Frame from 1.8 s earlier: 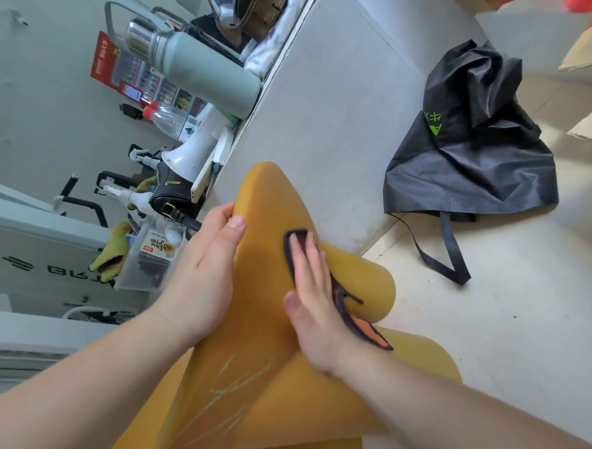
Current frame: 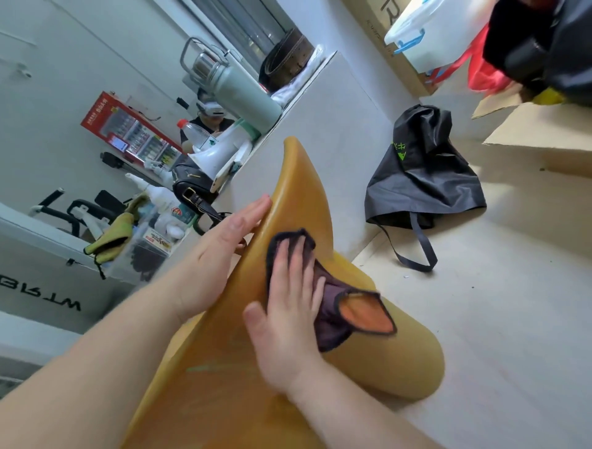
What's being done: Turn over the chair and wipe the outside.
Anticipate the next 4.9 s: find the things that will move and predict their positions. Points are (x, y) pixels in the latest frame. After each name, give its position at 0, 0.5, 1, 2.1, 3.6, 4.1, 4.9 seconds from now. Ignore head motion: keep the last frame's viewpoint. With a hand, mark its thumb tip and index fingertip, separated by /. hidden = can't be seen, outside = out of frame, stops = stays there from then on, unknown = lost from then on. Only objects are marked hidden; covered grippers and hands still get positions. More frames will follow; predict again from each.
purple and orange cleaning cloth: hidden (321, 260) (328, 250) (263, 359) (259, 392) (316, 340) (312, 352)

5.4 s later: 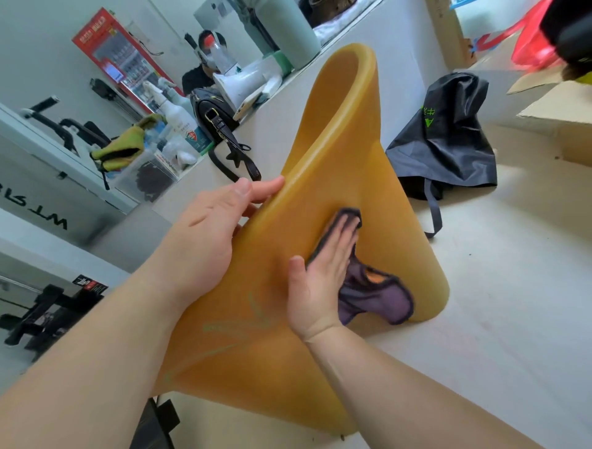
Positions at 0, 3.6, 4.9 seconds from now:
purple and orange cleaning cloth: (356, 276) (275, 297) (294, 346)
left hand: (239, 175)/(287, 178) (153, 347)/(184, 301) (119, 344)/(170, 302)
right hand: (294, 250)/(344, 213) (206, 289)/(243, 215) (224, 323)/(286, 272)

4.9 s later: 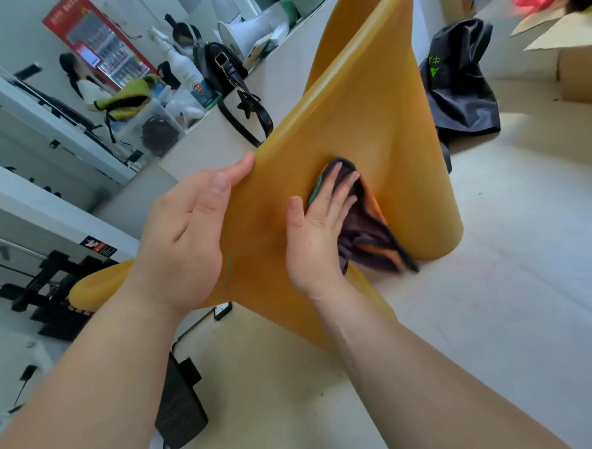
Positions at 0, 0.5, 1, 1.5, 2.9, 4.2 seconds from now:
purple and orange cleaning cloth: (356, 222) (353, 204) (374, 225) (376, 224) (356, 277) (344, 290)
left hand: (213, 175)/(249, 155) (204, 155)/(257, 157) (353, 102)/(348, 45) (336, 61)/(350, 49) (328, 71)/(339, 55) (171, 257)/(187, 199)
right hand: (293, 191)/(338, 162) (303, 178)/(335, 142) (331, 178)/(339, 170) (368, 177)/(377, 183) (277, 245)/(308, 220) (274, 268)/(312, 231)

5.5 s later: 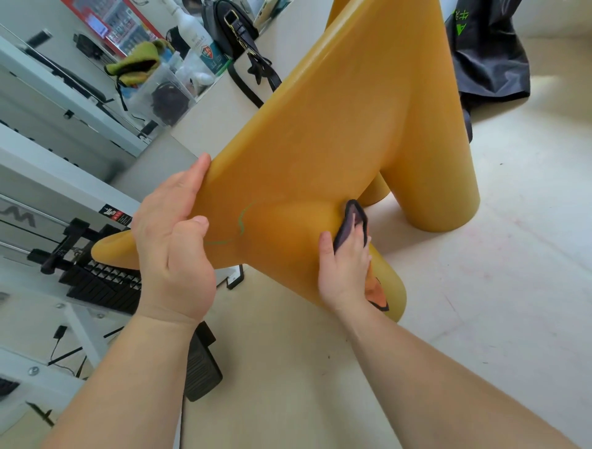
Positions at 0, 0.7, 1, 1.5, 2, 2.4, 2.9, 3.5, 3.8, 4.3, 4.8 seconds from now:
purple and orange cleaning cloth: (363, 257) (349, 247) (326, 251) (270, 272) (250, 310) (254, 334) (254, 328) (172, 305) (140, 289) (132, 288) (130, 303)
left hand: (195, 216)/(208, 154) (179, 218)/(203, 163) (170, 214)/(201, 166) (267, 303)/(249, 281) (220, 299)/(219, 306) (204, 305)/(197, 296) (211, 305)/(199, 298) (163, 271)/(143, 266) (129, 259)/(110, 269) (131, 242)/(95, 261) (107, 260)/(111, 266)
right hand: (324, 230)/(354, 209) (296, 224)/(332, 200) (257, 279)/(285, 216) (216, 313)/(226, 231) (267, 272)/(252, 260) (261, 305)/(255, 279) (252, 292)/(248, 297) (157, 283)/(171, 277) (84, 274)/(101, 233) (94, 259)/(111, 232) (80, 274)/(112, 230)

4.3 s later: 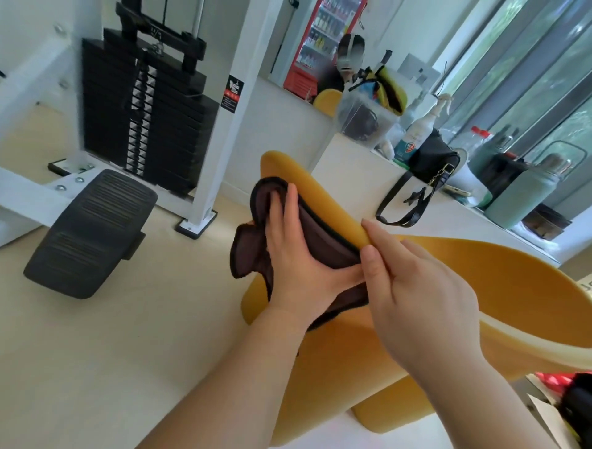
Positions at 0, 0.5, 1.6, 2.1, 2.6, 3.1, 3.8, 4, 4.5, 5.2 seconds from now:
purple and orange cleaning cloth: (296, 250) (292, 265) (273, 211) (273, 210) (302, 269) (302, 262) (318, 271) (296, 253) (335, 279) (307, 275)
left hand: (378, 256)/(294, 185) (378, 260)/(302, 210) (294, 170)/(270, 140) (290, 164)/(268, 140) (329, 237)/(298, 208) (337, 229)/(306, 205) (362, 244)/(326, 220) (326, 227)/(293, 198) (385, 260)/(343, 240) (348, 252)/(314, 226)
right hand: (372, 243)/(364, 218) (365, 246)/(367, 220) (342, 245)/(361, 225) (324, 245)/(356, 220) (379, 230)/(365, 202) (352, 222)/(358, 220) (355, 215)/(341, 186) (378, 233)/(360, 198) (376, 228)/(361, 200) (374, 224)/(363, 198)

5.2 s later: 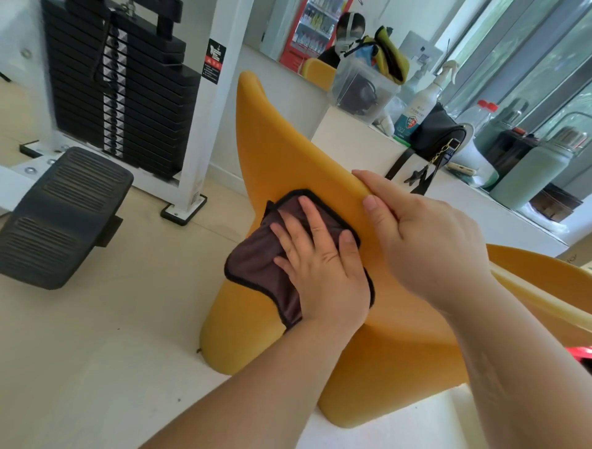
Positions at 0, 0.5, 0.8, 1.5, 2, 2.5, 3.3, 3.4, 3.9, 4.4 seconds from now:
purple and orange cleaning cloth: (291, 257) (263, 226) (312, 255) (290, 273) (281, 234) (273, 203) (245, 211) (266, 235) (237, 247) (241, 320)
left hand: (339, 230)/(299, 200) (274, 185)/(246, 160) (351, 225)/(303, 198) (359, 263)/(314, 227) (296, 193)/(261, 169) (289, 141)/(249, 124) (259, 155)/(224, 130) (295, 188)/(247, 158) (266, 211)/(232, 175) (292, 308)/(247, 269)
right hand: (369, 193)/(357, 165) (371, 191)/(357, 166) (369, 194)/(357, 166) (371, 193)/(362, 167) (370, 192)/(362, 169) (372, 194)/(363, 168) (400, 217)/(375, 204) (350, 181)/(337, 183) (300, 150)/(305, 158) (304, 320)/(312, 281)

